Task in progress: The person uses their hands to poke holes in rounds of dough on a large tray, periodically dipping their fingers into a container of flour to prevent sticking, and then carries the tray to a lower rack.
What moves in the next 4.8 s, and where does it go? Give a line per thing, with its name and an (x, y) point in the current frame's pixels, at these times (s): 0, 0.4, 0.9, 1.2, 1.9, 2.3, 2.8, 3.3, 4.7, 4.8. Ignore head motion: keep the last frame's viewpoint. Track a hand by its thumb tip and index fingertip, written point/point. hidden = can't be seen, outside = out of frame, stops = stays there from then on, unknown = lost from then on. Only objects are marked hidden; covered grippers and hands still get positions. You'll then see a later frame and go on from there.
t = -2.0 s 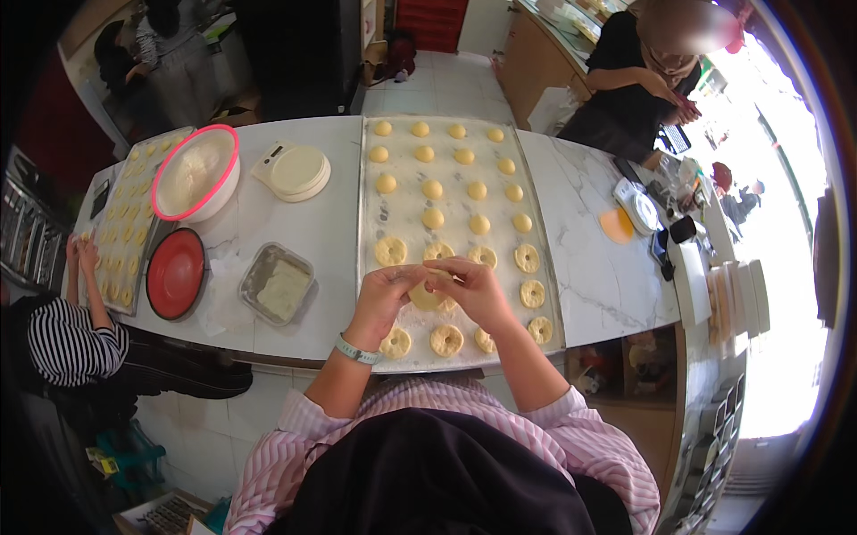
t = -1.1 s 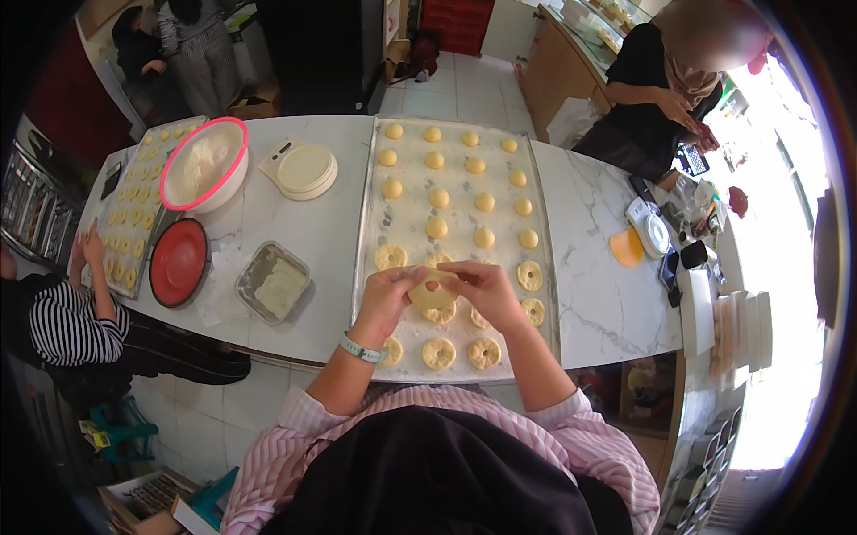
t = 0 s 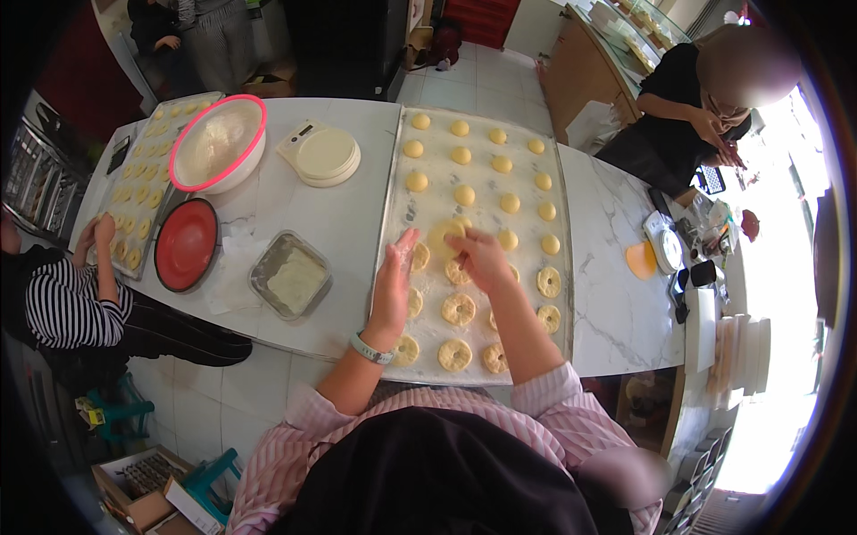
pale yellow dough round: (446, 239) (419, 215) stops
pale yellow dough round: (462, 223) (462, 223) (462, 223) (462, 223) (459, 225) (461, 229) (460, 238) (436, 266) (465, 296) (463, 288)
left hand: (387, 245)/(414, 231) (343, 291)/(364, 281) (324, 303)/(334, 292) (353, 273)/(404, 272) (373, 272)/(405, 267) (369, 275)/(398, 271) (415, 268)/(428, 272) (440, 271)/(445, 270) (460, 273)/(467, 275) (456, 268)/(461, 270)
right hand: (450, 236)/(445, 230) (431, 196)/(430, 182) (296, 295)/(294, 290) (400, 305)/(399, 274) (453, 243)/(457, 213) (478, 235)/(469, 232) (442, 261)/(449, 245) (445, 286)/(451, 266) (477, 284)/(473, 269) (482, 282)/(480, 268)

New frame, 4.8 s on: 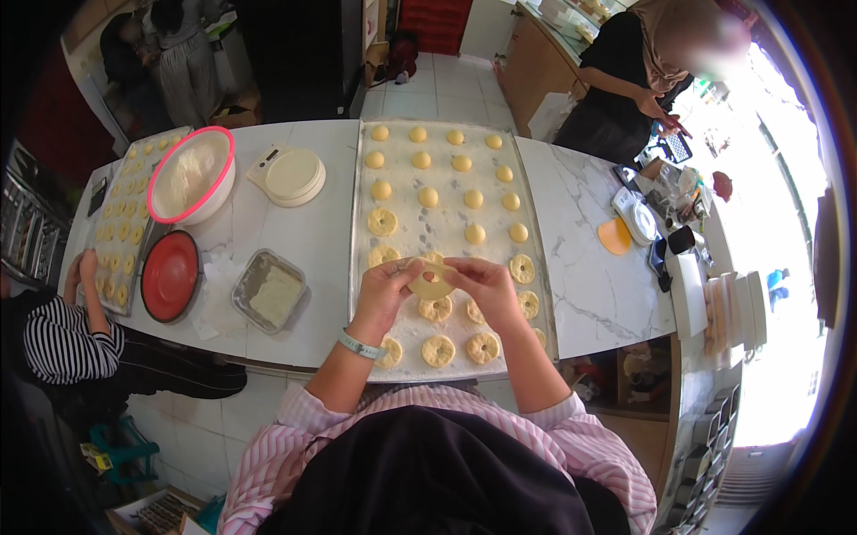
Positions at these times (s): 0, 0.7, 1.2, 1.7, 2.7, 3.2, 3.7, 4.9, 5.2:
pale yellow dough round: (430, 281) (438, 293) (435, 297) (426, 231) stops
pale yellow dough round: (474, 233) (474, 233) (474, 233) (474, 233) (474, 233) (469, 233) (472, 235) (442, 268) (445, 270)
left hand: (422, 264)/(427, 266) (432, 270)/(437, 276) (434, 274)/(437, 279) (384, 264)/(386, 263) (336, 275)/(371, 270) (387, 264)/(421, 267) (379, 268)/(404, 266) (440, 271)/(446, 273) (440, 275)/(438, 261)
right hand: (449, 274)/(445, 261) (450, 284)/(446, 271) (443, 286)/(439, 268) (429, 230)/(427, 223) (351, 307)/(344, 284) (455, 254)/(467, 225) (486, 241)/(480, 231) (446, 287)/(454, 267) (454, 277)/(454, 259)

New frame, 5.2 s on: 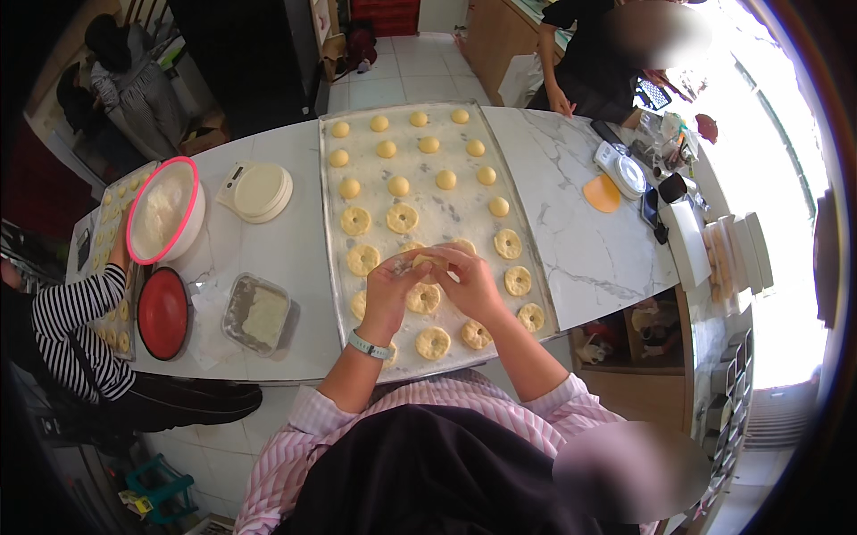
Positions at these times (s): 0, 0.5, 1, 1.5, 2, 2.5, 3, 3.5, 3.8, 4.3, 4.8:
pale yellow dough round: (426, 262) (432, 279) (435, 281) (437, 284) (440, 280) (450, 215) stops
left hand: (422, 267)/(419, 252) (424, 264)/(428, 257) (425, 260)/(432, 258) (431, 262)/(438, 266) (437, 258)/(439, 269) (351, 287)/(361, 287) (306, 334)/(308, 324) (343, 284)/(390, 282) (390, 270)/(428, 274) (389, 267)/(415, 266) (386, 270)/(410, 267)
right hand: (436, 268)/(433, 249) (442, 268)/(439, 256) (443, 271)/(439, 259) (447, 274)/(443, 262) (447, 269)/(446, 252) (460, 213)/(457, 202) (268, 326)/(267, 322) (394, 334)/(391, 307) (485, 215)/(500, 190) (490, 226)/(494, 199) (502, 219)/(500, 211)

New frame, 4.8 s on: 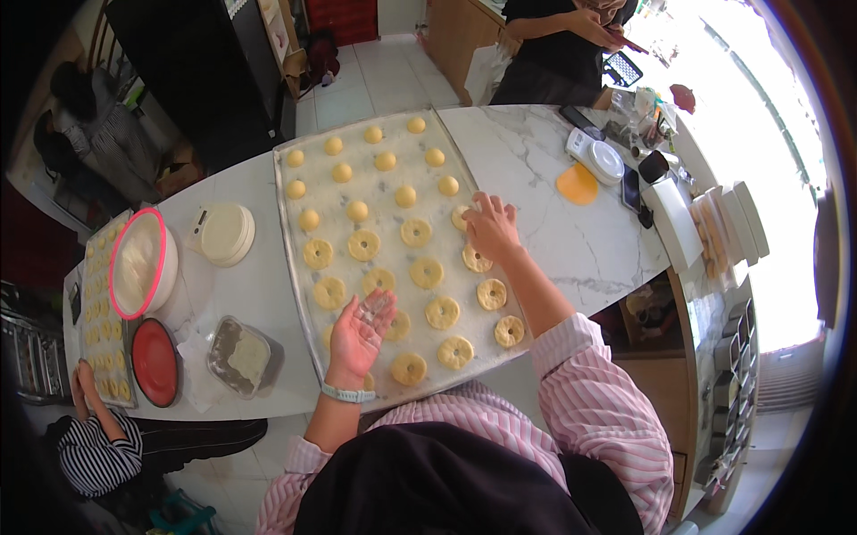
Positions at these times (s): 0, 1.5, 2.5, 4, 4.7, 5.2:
pale yellow dough round: (463, 217) (374, 309) (400, 305) (460, 221) stops
left hand: (354, 298)/(378, 292) (373, 305)/(373, 287) (387, 288)/(396, 286) (361, 293)/(371, 289) (288, 364)/(289, 356) (330, 292)/(382, 284)
right hand: (472, 226)/(469, 218) (389, 299)/(384, 279) (409, 288)/(405, 276) (462, 217)/(459, 210) (245, 360)/(245, 356) (407, 265)/(417, 232)

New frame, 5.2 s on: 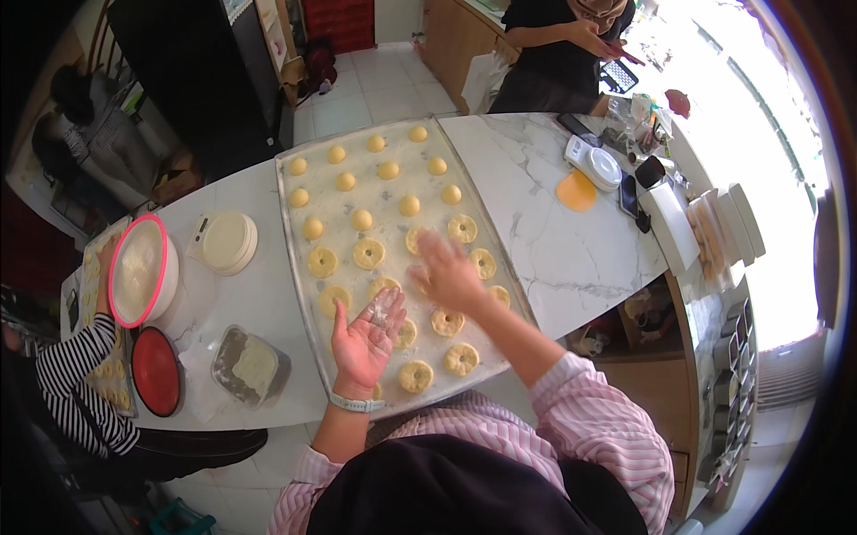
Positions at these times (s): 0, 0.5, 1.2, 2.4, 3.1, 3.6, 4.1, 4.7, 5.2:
pale yellow dough round: (451, 194) (451, 197) (452, 198) (399, 307) (408, 325) (417, 326) (420, 326) (424, 323) (430, 326)
left hand: (336, 302)/(388, 293) (347, 294)/(375, 282) (349, 302)/(370, 291) (400, 311)/(400, 301) (402, 313)/(407, 307) (409, 307)/(415, 305) (411, 305)/(418, 307) (413, 302)/(422, 302) (427, 307)/(431, 306)
right hand: (411, 274)/(421, 241) (435, 218)/(441, 189) (466, 203)/(457, 199) (411, 310)/(410, 286) (412, 315)/(407, 300) (421, 312)/(414, 300) (426, 309)/(420, 296) stops

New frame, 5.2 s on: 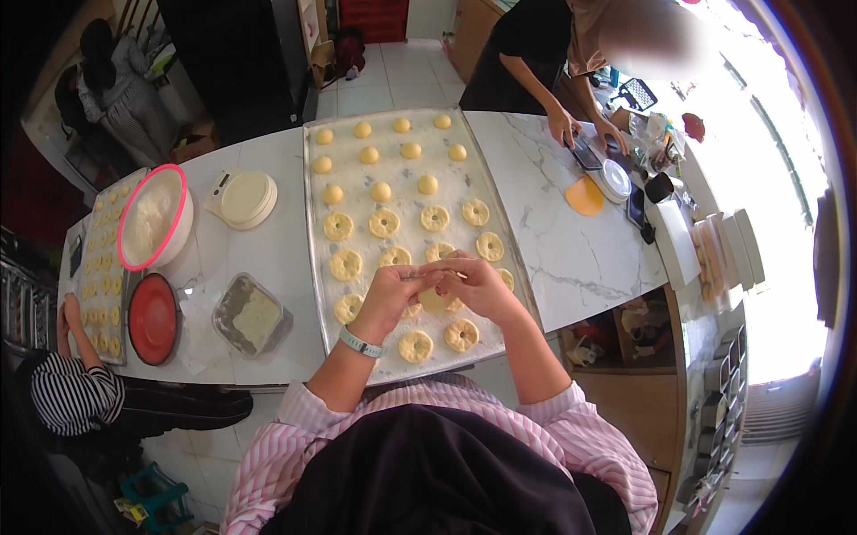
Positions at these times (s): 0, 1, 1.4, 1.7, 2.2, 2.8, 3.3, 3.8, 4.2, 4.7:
pale yellow dough round: (437, 294) (431, 280) (438, 295) (445, 292) (469, 211) (469, 179) (469, 179) (469, 179) (469, 179) hidden
left hand: (435, 276)/(438, 277) (423, 264)/(426, 263) (437, 275)/(438, 277) (442, 274)/(442, 278) (402, 244)/(401, 242) (320, 335)/(324, 337) (287, 348)/(297, 345) (335, 273)/(385, 266) (323, 284)/(356, 272) (331, 282)/(357, 271)
right hand: (439, 279)/(431, 266) (443, 277)/(440, 256) (440, 287)/(430, 266) (449, 278)/(442, 256) (470, 210)/(468, 210) (325, 233)/(301, 224) (253, 343)/(252, 339) (416, 202)/(428, 172) (416, 206)/(418, 179) (440, 192)/(433, 191)

